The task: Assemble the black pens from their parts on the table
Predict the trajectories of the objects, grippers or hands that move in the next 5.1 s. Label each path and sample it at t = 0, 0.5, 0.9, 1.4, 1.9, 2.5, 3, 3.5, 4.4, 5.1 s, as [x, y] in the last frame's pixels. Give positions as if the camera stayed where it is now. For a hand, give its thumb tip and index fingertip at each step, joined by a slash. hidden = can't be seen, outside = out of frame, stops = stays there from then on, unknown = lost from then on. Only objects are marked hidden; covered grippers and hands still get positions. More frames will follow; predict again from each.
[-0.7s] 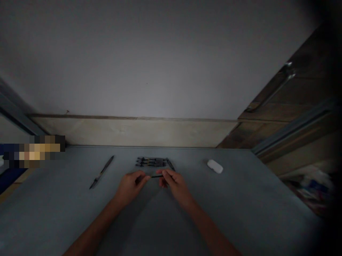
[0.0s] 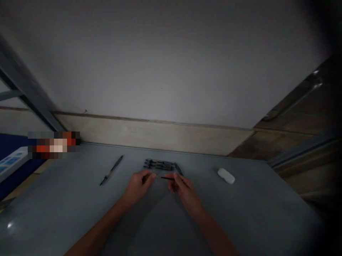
left hand: [155, 174]/[152, 183] [157, 176]/[153, 184] [156, 175]/[152, 183] [159, 177]/[153, 180] [159, 176]/[152, 180] [160, 176]/[150, 178] stops

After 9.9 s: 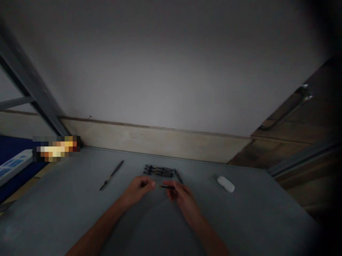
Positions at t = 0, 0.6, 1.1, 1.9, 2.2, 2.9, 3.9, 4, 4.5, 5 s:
black click pen body: [145, 185] [144, 186] [145, 185] [146, 186] [153, 191] [153, 200] [151, 193] [151, 193] [150, 189] [150, 190]
black pen grip section: [178, 177] [178, 177] [178, 177] [178, 177] [178, 177] [178, 177] [184, 175] [185, 179] [172, 186] [173, 187]
left hand: [158, 183]/[151, 191] [156, 181]/[149, 194] [153, 183]/[149, 193] [157, 187]/[153, 188] [155, 189]/[156, 197] [158, 200]/[157, 202] [157, 191]/[150, 201] [155, 191]/[149, 200] [154, 188]/[148, 198] [154, 188]/[148, 197]
right hand: [172, 178]/[164, 183] [172, 179]/[164, 183] [172, 178]/[164, 183] [172, 179]/[163, 183] [170, 180]/[162, 185] [155, 205]/[153, 181] [182, 179]/[177, 177] [182, 179]/[179, 178] [170, 181]/[169, 185] [170, 183]/[169, 186]

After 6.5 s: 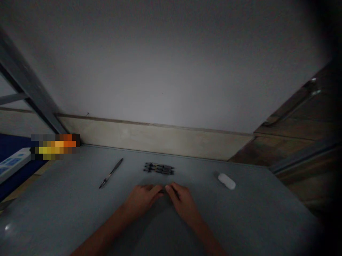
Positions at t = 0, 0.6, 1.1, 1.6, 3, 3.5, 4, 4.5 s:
black click pen body: [161, 191] [161, 191] [163, 196] [163, 197] [160, 191] [160, 192] [163, 193] [148, 182]
left hand: [157, 192]/[160, 191] [157, 192]/[160, 192] [162, 199]/[164, 196] [162, 202]/[164, 196] [158, 192]/[156, 195] [162, 195]/[157, 196] [162, 194]/[156, 197] [149, 177]/[154, 181]
right hand: [164, 185]/[168, 197] [163, 187]/[166, 198] [162, 186]/[167, 204] [162, 187]/[167, 205] [163, 187]/[163, 197] [162, 185]/[170, 201] [163, 182]/[173, 201] [161, 188]/[158, 185]

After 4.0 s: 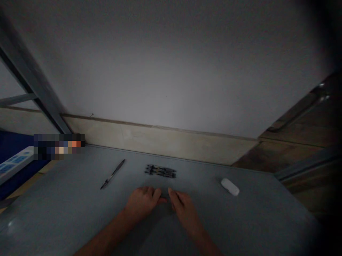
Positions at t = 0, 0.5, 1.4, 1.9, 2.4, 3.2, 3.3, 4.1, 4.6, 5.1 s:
black click pen body: [164, 196] [150, 184] [174, 192] [189, 190] stops
left hand: [164, 198]/[157, 200] [150, 180]/[156, 184] [168, 201]/[165, 203] [154, 186]/[154, 194] [155, 189]/[157, 192] stops
right hand: [165, 186]/[175, 206] [163, 191]/[160, 188] [182, 178]/[175, 185] [196, 171]/[194, 182] [204, 177]/[204, 194] [202, 178]/[204, 193] stops

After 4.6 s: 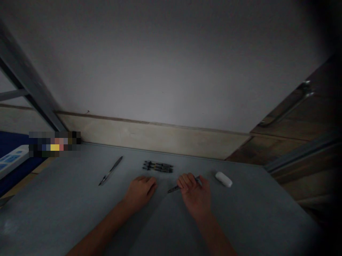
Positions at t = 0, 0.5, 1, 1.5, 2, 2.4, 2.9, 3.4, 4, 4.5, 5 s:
black click pen body: [184, 185] [185, 184] [183, 184] [182, 185] [182, 186] [182, 186] [179, 187] [178, 188] [152, 173] [141, 173] [123, 171]
left hand: [154, 184]/[155, 187] [154, 185]/[155, 187] [154, 184]/[155, 187] [154, 184]/[155, 186] [155, 184]/[155, 187] [155, 182]/[155, 187] [157, 185]/[156, 192] [169, 203]/[164, 209] [147, 161]/[146, 172] [144, 161]/[146, 167] [131, 164]/[133, 164]
right hand: [196, 171]/[198, 185] [197, 171]/[199, 185] [195, 172]/[198, 186] [193, 171]/[196, 185] [192, 171]/[195, 185] [192, 168]/[195, 186] [192, 166]/[191, 186] [189, 165]/[187, 184] [164, 184]/[160, 178] [149, 204]/[145, 194] [157, 192]/[153, 187]

